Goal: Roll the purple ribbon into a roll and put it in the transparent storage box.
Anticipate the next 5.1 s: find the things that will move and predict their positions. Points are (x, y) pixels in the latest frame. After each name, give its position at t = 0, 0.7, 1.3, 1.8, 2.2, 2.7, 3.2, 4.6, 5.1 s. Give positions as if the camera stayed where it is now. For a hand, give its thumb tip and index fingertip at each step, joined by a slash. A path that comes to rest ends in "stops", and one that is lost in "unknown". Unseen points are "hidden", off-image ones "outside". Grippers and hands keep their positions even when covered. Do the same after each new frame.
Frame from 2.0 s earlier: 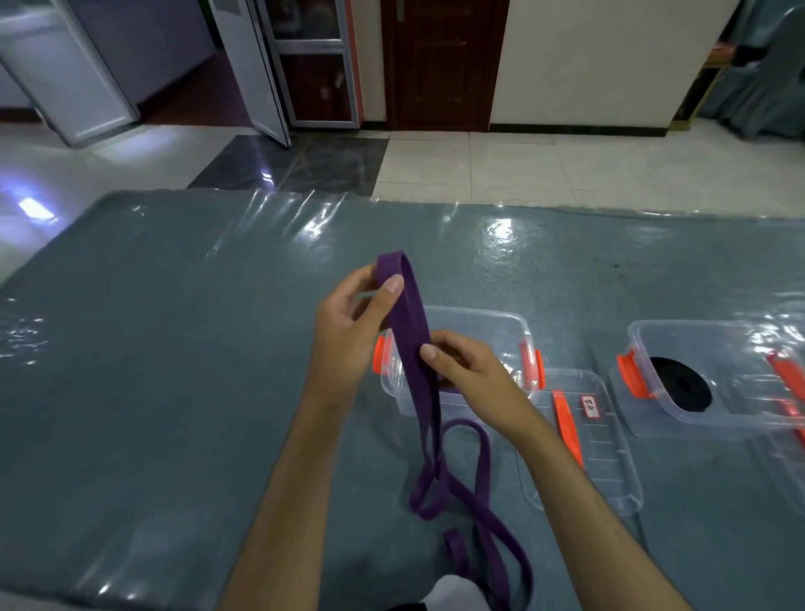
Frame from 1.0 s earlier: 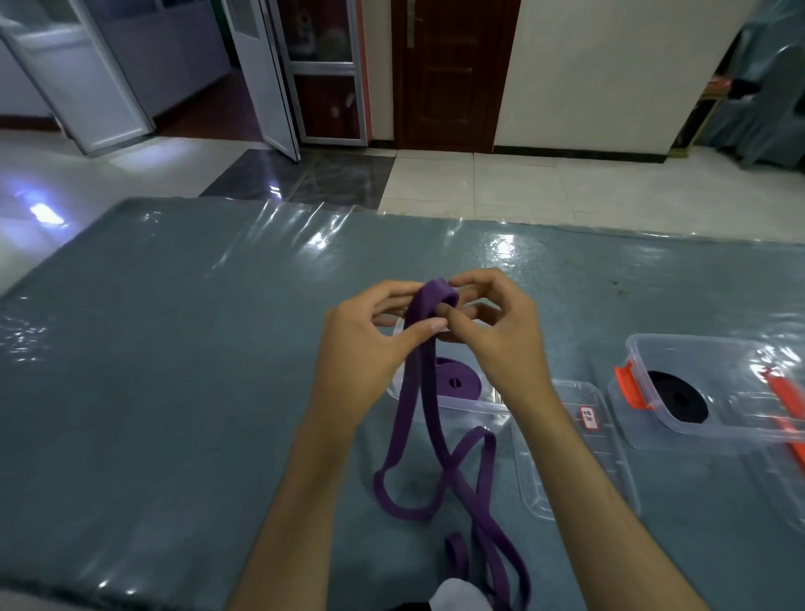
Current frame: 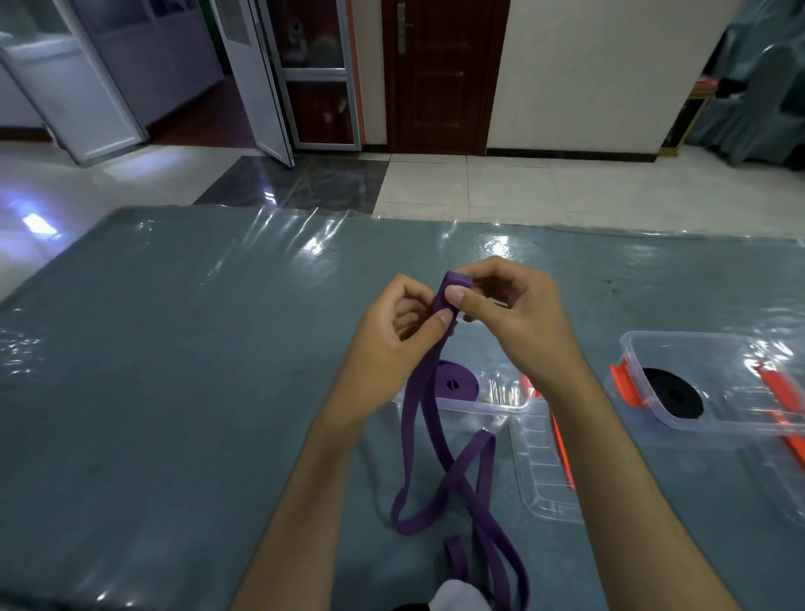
long purple ribbon: (428, 365) (442, 370) (451, 386) (441, 376) (437, 365) (459, 286) (464, 279) (462, 257) (473, 260)
left hand: (452, 312)/(437, 305) (461, 325)/(453, 300) (474, 327)/(455, 291) (453, 316)/(451, 276) (448, 293)/(457, 257) (446, 277)/(453, 261) (454, 288)/(448, 258) (449, 243)/(435, 211) (455, 264)/(456, 230)
right hand: (450, 291)/(452, 281) (473, 295)/(501, 301) (470, 303)/(451, 306) (476, 300)/(469, 287) (470, 293)/(470, 269) (470, 292)/(483, 270) (475, 289)/(482, 268) (475, 252)/(494, 249) (488, 260)/(500, 222)

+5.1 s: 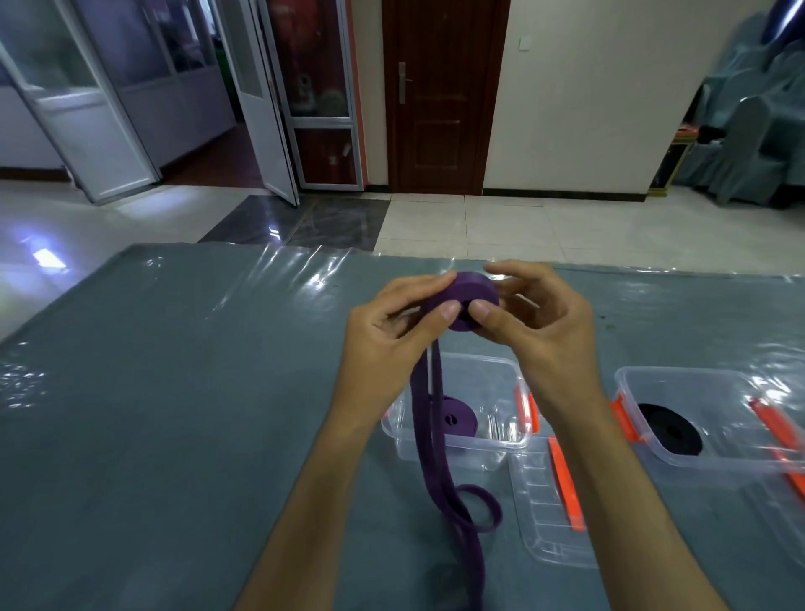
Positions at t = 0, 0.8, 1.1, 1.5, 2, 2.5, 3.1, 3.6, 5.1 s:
long purple ribbon: (463, 302) (469, 297) (469, 311) (471, 320) (460, 326) (462, 327) (468, 320) (459, 317) (499, 291)
left hand: (447, 306)/(448, 275) (451, 305)/(449, 266) (450, 312)/(444, 286) (458, 319)/(446, 293) (446, 321)/(442, 295) (449, 314)/(435, 289) (453, 315)/(446, 279) (442, 305)/(429, 275) (465, 294)/(461, 253)
right hand: (476, 303)/(487, 269) (482, 296)/(494, 274) (479, 306)/(490, 273) (485, 296)/(496, 283) (476, 313)/(478, 306) (474, 318)/(497, 316) (478, 306)/(498, 297) (469, 315)/(492, 282) (518, 271)/(532, 220)

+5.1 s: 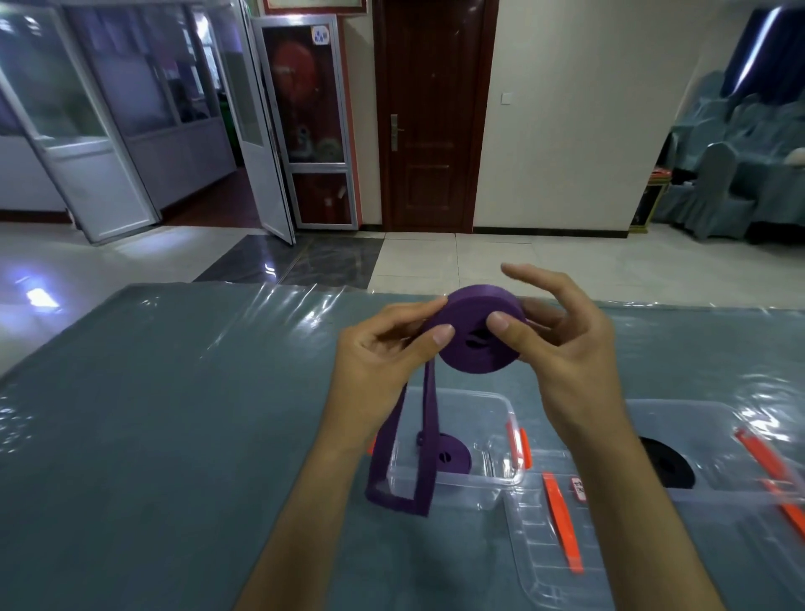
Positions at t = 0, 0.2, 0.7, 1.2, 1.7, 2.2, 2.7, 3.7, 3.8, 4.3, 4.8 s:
long purple ribbon: (478, 330) (466, 343) (473, 348) (470, 350) (465, 356) (463, 343) (453, 349) (456, 356) (457, 360) (471, 373) (457, 379)
left hand: (448, 333)/(444, 296) (444, 326)/(434, 296) (450, 331)/(448, 300) (452, 345)/(445, 305) (444, 337)/(427, 306) (434, 338)/(428, 302) (433, 342)/(419, 301) (436, 367)/(422, 314) (434, 363)/(415, 319) (445, 371)/(429, 324) (438, 372)/(421, 345)
right hand: (493, 313)/(503, 268) (489, 325)/(502, 311) (486, 338)/(498, 298) (483, 352)/(502, 308) (481, 348)/(505, 316) (481, 338)/(499, 302) (482, 346)/(495, 322) (476, 350)/(488, 317) (473, 355)/(494, 326) (481, 362)/(501, 306) (478, 359)/(462, 338)

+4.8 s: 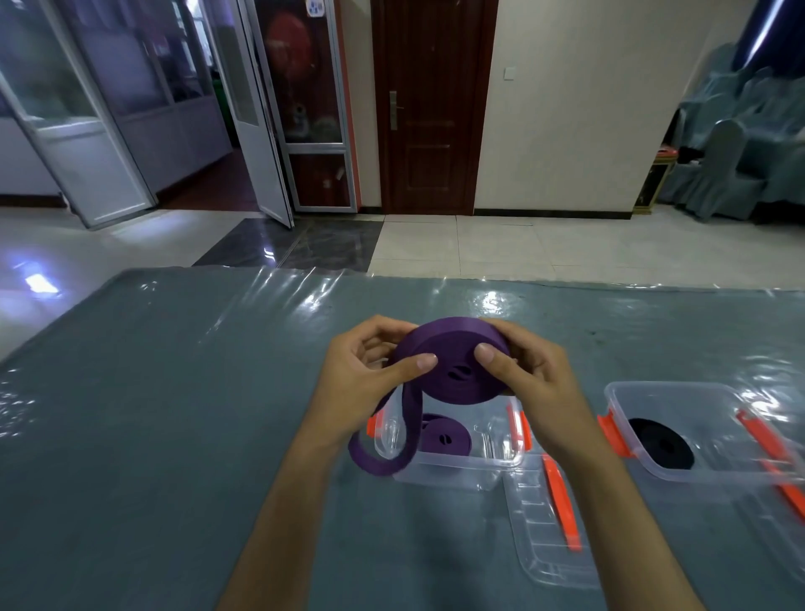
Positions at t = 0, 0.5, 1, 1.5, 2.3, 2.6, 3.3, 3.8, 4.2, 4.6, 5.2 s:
long purple ribbon: (458, 362) (454, 375) (458, 394) (487, 368) (513, 368) (498, 374) (469, 402) (460, 407) (458, 413) (461, 416) (458, 404)
left hand: (438, 355)/(420, 327) (434, 357)/(425, 329) (438, 379)/(439, 337) (392, 426)/(393, 412) (356, 389)/(373, 388) (367, 394)/(375, 391) (449, 384)/(438, 346) (446, 383)/(439, 355) (437, 389)/(427, 365) (433, 398)/(420, 377) (427, 397)/(414, 393)
right hand: (479, 341)/(463, 319) (454, 379)/(449, 315) (456, 379)/(465, 336) (496, 348)/(500, 317) (520, 347)/(532, 325) (501, 357)/(507, 328) (483, 363)/(470, 350) (470, 384)/(490, 359) (471, 402)/(494, 375) (468, 408)/(487, 374) (465, 396)/(479, 366)

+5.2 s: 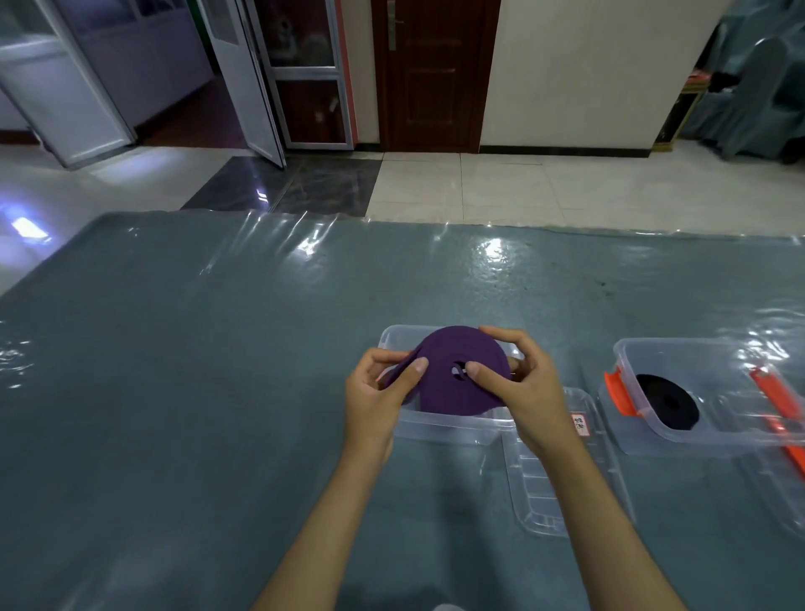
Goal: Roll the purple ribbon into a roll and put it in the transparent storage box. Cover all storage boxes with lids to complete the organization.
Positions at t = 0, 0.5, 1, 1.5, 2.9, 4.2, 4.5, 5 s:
long purple ribbon: (459, 370) (455, 353) (448, 377) (444, 387) stops
clear lid with orange handle: (566, 461) (566, 461) (566, 461) (566, 461) (578, 477) (450, 376) stops
left hand: (425, 362)/(411, 358) (424, 352)/(414, 353) (430, 373)/(423, 363) (426, 379)/(427, 376) (397, 465)/(420, 406) (400, 366)/(381, 342) (380, 377)/(364, 358) (380, 376)/(378, 367)
right hand: (467, 363)/(483, 329) (460, 349)/(484, 340) (456, 380)/(466, 371) (452, 394)/(459, 396) (571, 481)/(578, 485) (455, 385)/(453, 362) (481, 381)/(476, 366) (512, 389)/(524, 367)

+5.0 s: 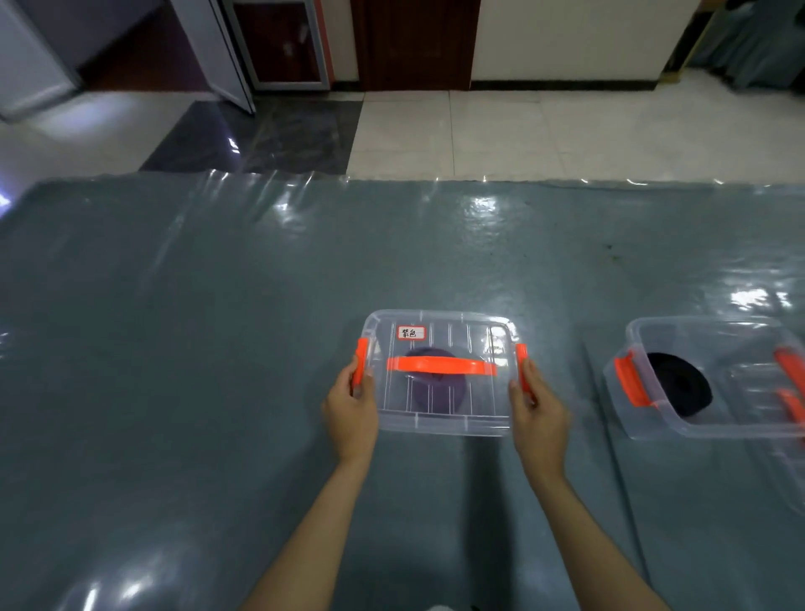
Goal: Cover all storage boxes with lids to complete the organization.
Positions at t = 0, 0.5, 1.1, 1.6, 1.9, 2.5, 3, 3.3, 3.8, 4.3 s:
clear lid with orange handle: (777, 418) (777, 418) (777, 418) (777, 418) (769, 434) outside (799, 445) (694, 376) (653, 375) (665, 377)
left hand: (366, 375)/(363, 363) (422, 464)/(418, 438) (634, 514)/(628, 493) (722, 487)/(742, 422) (713, 500)/(729, 426) (705, 496)/(722, 427) (711, 476)/(722, 427) (705, 422)/(687, 397) (664, 380)/(607, 369) (671, 377)/(658, 348)
right hand: (515, 385)/(528, 359) (557, 442)/(553, 435) (743, 512)/(730, 507) outside outside outside outside (795, 395)/(769, 367) (789, 374)/(781, 336) outside

